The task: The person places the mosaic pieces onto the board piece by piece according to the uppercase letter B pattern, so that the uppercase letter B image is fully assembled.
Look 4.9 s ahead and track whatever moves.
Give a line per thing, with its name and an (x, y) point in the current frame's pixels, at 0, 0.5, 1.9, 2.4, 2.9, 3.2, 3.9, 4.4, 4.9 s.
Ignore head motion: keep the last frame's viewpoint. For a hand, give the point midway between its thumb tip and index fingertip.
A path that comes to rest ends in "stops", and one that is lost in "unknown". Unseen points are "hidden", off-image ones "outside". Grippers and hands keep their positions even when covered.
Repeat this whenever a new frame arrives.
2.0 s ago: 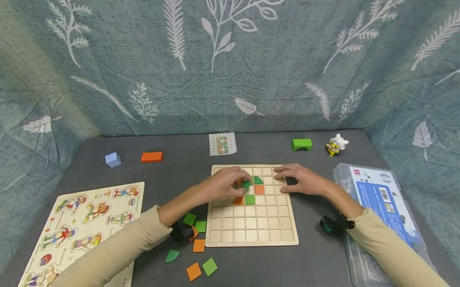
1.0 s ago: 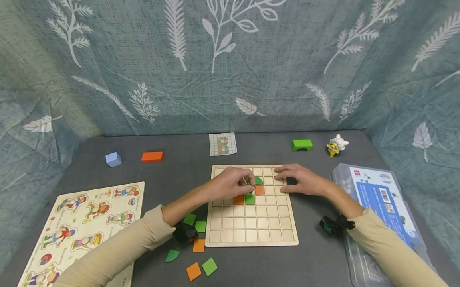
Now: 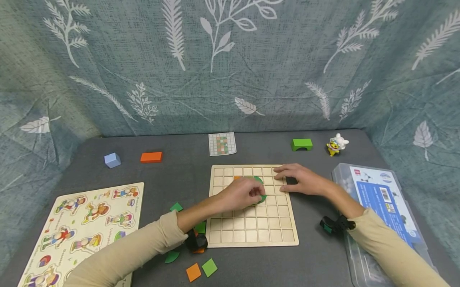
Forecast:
light green square tile: (189, 219) (189, 219) (189, 219) (190, 220) (191, 213) (227, 209) (239, 210) stops
left hand: (253, 197) (250, 201) (180, 222) (181, 222) (187, 215) (218, 210) (229, 213) (215, 213) (184, 227)

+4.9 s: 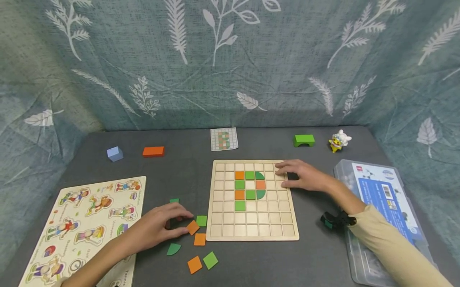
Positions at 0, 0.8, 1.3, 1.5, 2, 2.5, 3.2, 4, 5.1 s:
orange square tile: (193, 227) (192, 228) (192, 226) (193, 227) (212, 205) (253, 203) stops
left hand: (185, 221) (189, 224) (187, 219) (187, 219) (207, 206) (245, 201) (244, 203) (238, 204) (191, 238)

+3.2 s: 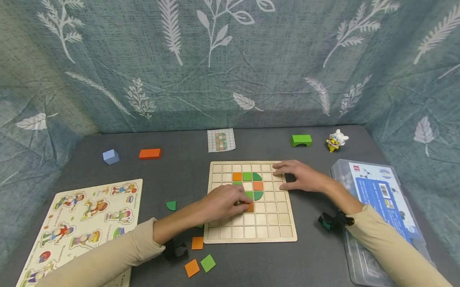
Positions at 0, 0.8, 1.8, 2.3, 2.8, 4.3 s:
orange square tile: (197, 243) (197, 243) (197, 243) (197, 243) (196, 243) (239, 220)
left hand: (241, 204) (236, 206) (188, 241) (189, 244) (188, 245) (229, 222)

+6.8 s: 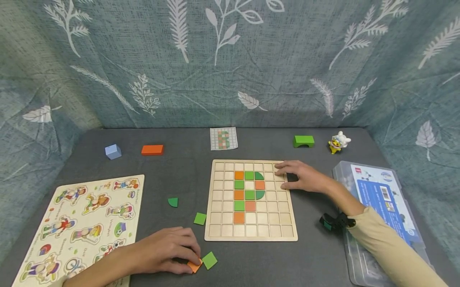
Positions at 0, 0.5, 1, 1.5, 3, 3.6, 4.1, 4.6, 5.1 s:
orange square tile: (195, 265) (241, 233) (253, 231) (254, 233) (252, 230) stops
dark green quarter-circle tile: (173, 202) (173, 202) (173, 202) (173, 202) (173, 202) (173, 203) (174, 204) (181, 201) (255, 199)
left hand: (190, 262) (233, 231) (244, 231) (243, 230) (163, 203) (170, 201) (171, 203) (182, 202) (249, 195)

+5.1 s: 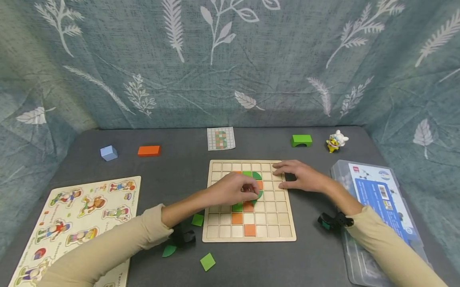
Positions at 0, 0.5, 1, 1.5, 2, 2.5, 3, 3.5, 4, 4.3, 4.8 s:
dark green quarter-circle tile: (252, 199) (261, 208) stops
light green square tile: (198, 220) (198, 220) (198, 220) (198, 220) (198, 220) (199, 220) (199, 220) (199, 219) (246, 227) (259, 221) (262, 218)
left hand: (247, 195) (251, 205) (251, 207) (225, 196) (190, 223) (189, 227) (191, 225) (192, 222) (236, 227) (249, 222) (251, 220)

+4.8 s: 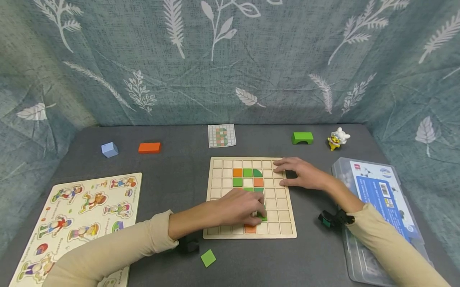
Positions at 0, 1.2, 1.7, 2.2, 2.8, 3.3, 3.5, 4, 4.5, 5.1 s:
light green square tile: (208, 257) (208, 257) (208, 258) (209, 260) (205, 266) (229, 234) (238, 234) (239, 227) stops
left hand: (252, 217) (203, 245) (202, 252) (202, 259) (199, 265) (223, 234) (230, 233) (231, 227) (213, 232) (168, 244)

